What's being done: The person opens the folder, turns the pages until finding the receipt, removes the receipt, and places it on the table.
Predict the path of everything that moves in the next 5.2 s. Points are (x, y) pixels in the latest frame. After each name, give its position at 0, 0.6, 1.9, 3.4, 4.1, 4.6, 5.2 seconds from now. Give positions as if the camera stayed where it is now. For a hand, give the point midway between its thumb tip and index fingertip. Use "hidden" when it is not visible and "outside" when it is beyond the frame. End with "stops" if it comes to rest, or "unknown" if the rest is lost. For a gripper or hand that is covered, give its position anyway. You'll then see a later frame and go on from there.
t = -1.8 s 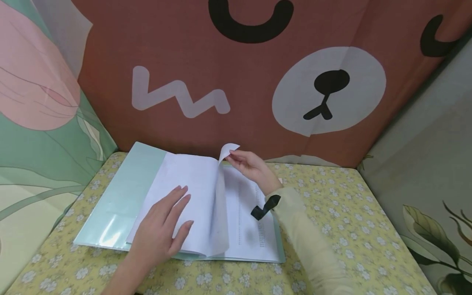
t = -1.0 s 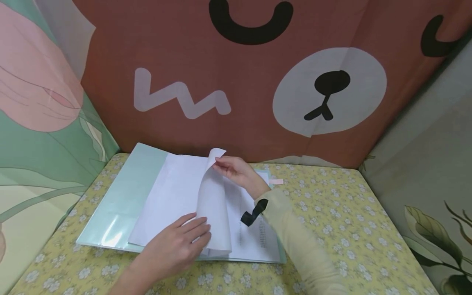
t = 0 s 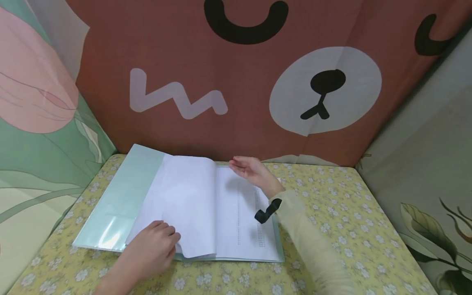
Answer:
left hand: (174, 246) (163, 245) (158, 241) (165, 232) (178, 235) (183, 238) (183, 238)
right hand: (236, 158) (257, 160) (277, 167) (280, 172) (273, 174) stops

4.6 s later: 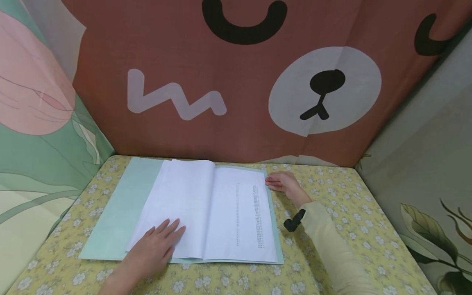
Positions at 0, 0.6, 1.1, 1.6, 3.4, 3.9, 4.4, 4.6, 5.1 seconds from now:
white page with lengthwise print: (239, 215) (239, 215) (240, 212) (239, 212) (240, 212) (240, 209) (234, 204) (231, 203) (218, 202)
left hand: (182, 240) (181, 240) (182, 240) (182, 240) (182, 234) (182, 234) (181, 234) (181, 233) (176, 219)
right hand: (271, 175) (271, 174) (268, 175) (265, 176) (265, 174) (261, 166) (252, 158) (246, 160) (229, 166)

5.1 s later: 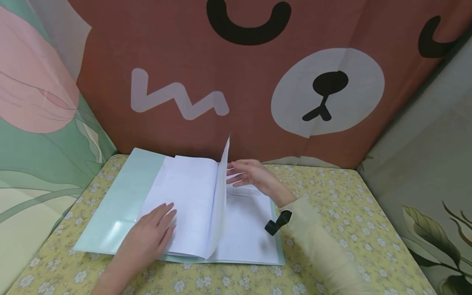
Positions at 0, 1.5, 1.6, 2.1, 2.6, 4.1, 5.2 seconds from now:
white page with lengthwise print: (221, 202) (179, 206) stops
left hand: (178, 218) (192, 227) (191, 228) (186, 231) stops
right hand: (231, 166) (204, 188) (204, 189) (220, 181) (248, 172) (274, 173) (268, 178)

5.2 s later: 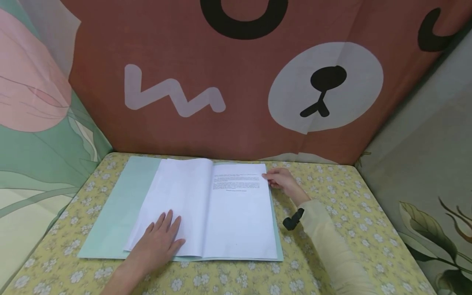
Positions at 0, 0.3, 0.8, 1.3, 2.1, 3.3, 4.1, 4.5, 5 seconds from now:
white page with short paragraph: (239, 211) (239, 211) (238, 210) (239, 210) (238, 209) (239, 206) (226, 202) (219, 200) (207, 200)
right hand: (265, 175) (266, 176) (266, 175) (266, 175) (262, 177) (255, 169) (243, 161) (235, 161) (225, 161)

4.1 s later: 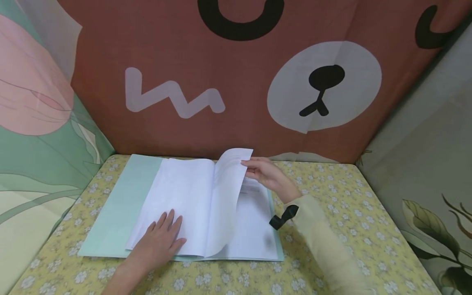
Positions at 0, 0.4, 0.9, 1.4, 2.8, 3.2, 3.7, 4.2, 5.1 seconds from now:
white page with short paragraph: (226, 202) (220, 199) (207, 200) (196, 205) (184, 205) (183, 202) (182, 205) (182, 207) (179, 207)
right hand: (243, 161) (235, 161) (225, 161) (213, 165) (205, 168) (225, 167) (254, 168) (269, 173) (271, 174)

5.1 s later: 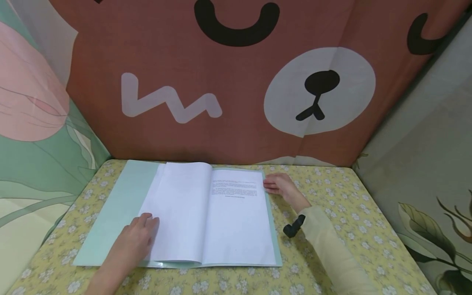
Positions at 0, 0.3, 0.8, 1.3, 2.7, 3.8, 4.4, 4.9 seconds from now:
white page with short paragraph: (237, 216) (238, 216) (238, 214) (238, 214) (232, 209) (206, 206) (192, 210) (185, 206)
left hand: (156, 230) (164, 232) (168, 234) unknown
right hand: (269, 178) (266, 179) (262, 184) (263, 182) (247, 168) (226, 161) (218, 159) (226, 159)

